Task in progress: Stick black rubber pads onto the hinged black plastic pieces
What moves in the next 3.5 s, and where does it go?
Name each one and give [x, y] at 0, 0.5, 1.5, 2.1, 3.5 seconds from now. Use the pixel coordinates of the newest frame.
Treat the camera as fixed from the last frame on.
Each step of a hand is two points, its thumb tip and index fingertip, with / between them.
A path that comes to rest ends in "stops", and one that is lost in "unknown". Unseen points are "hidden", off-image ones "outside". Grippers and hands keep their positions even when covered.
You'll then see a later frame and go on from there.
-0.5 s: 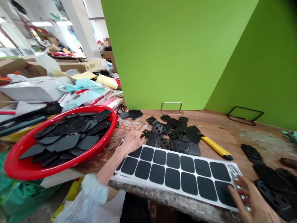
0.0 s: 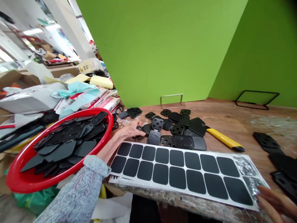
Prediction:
white sheet of black rubber pads: [177, 168] [177, 168] [177, 168] [177, 168] [168, 167]
hinged black plastic piece: [149, 128] [150, 143] [166, 179] [163, 177] [171, 140]
left hand: [146, 132]/[144, 127] [143, 144]/[143, 140] [139, 158]/[154, 195] [147, 165]/[156, 160] [153, 166]/[152, 150]

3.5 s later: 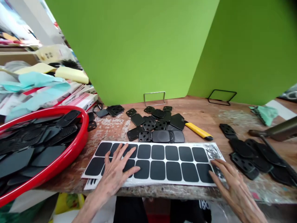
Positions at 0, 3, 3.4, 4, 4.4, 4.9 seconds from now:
white sheet of black rubber pads: [151, 162] [156, 168] stops
hinged black plastic piece: [154, 136] [151, 127] [147, 161] [152, 178] [156, 180] [156, 182]
black rubber pad: [206, 173] hidden [199, 197] [170, 210] [160, 206] [158, 205]
left hand: [136, 164]/[135, 149] [147, 135]/[150, 122] [138, 152]/[155, 161] [143, 166]/[159, 169] [145, 169]/[161, 168] [146, 169]/[161, 168]

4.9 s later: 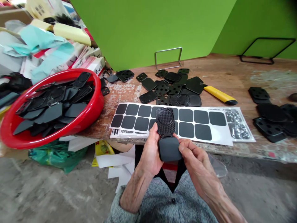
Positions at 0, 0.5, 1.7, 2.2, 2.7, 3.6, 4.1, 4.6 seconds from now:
hinged black plastic piece: [167, 135] [167, 135] [164, 134] [118, 115] [74, 89] [79, 87] stops
hinged black plastic piece: [174, 100] [174, 100] [174, 100] [174, 100] [174, 100] [174, 100] [174, 100] [177, 94]
black rubber pad: [170, 149] [169, 149] [167, 147] [115, 128] [102, 115] [82, 93] stops
black rubber pad: [203, 132] [203, 132] [203, 132] [203, 132] [203, 132] [204, 130] [216, 130] [247, 143]
left hand: [158, 125]/[173, 125] [157, 125]/[173, 126] [154, 125]/[170, 127] [94, 102]/[103, 102] [72, 90]/[66, 82] [185, 128]/[190, 119] [185, 126]/[188, 119] [170, 102]/[178, 91]
right hand: [181, 144]/[181, 153] [180, 144]/[178, 149] [177, 144]/[178, 148] [192, 142]/[192, 139] unknown

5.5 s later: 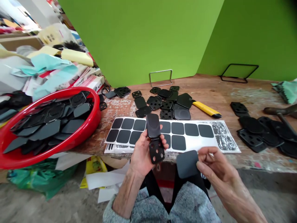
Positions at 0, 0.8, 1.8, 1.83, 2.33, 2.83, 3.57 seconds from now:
hinged black plastic piece: [155, 139] [163, 147] [165, 147] [165, 147] [165, 146] [165, 147] [157, 150]
black rubber pad: [187, 164] [174, 162] [169, 161] [169, 161] [168, 160] [167, 160] [159, 165]
left hand: [150, 129]/[162, 130] [154, 133]/[170, 138] [156, 133]/[172, 138] [156, 133]/[172, 138] [155, 133]/[171, 138] [155, 133]/[172, 138] [142, 136]/[163, 139]
right hand: [200, 161]/[199, 156] [184, 156]/[185, 165] [179, 156]/[178, 162] [179, 156]/[178, 162] [178, 156]/[178, 162] [177, 156]/[177, 162] [168, 161]/[176, 150]

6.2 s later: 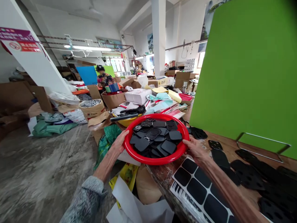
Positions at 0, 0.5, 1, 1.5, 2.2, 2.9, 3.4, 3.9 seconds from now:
red plastic basin of black pieces: [156, 139] [159, 139] [158, 139] [294, 178] stops
left hand: [130, 128]/[132, 128] [133, 127]/[135, 128] [144, 130]/[141, 126] [202, 202]/[208, 191] outside outside outside outside
right hand: [181, 140]/[181, 141] [185, 142]/[186, 142] [183, 142]/[185, 144] outside outside outside outside unknown

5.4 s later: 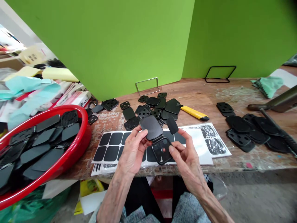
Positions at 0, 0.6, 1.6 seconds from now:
hinged black plastic piece: [156, 139] [159, 157] [158, 162]
black rubber pad: [172, 125] [172, 132] [168, 125]
left hand: [149, 131]/[147, 126] [145, 152]/[150, 150] [141, 163]/[143, 180]
right hand: [170, 145]/[177, 132] [180, 156]/[178, 138] [151, 184]/[170, 140]

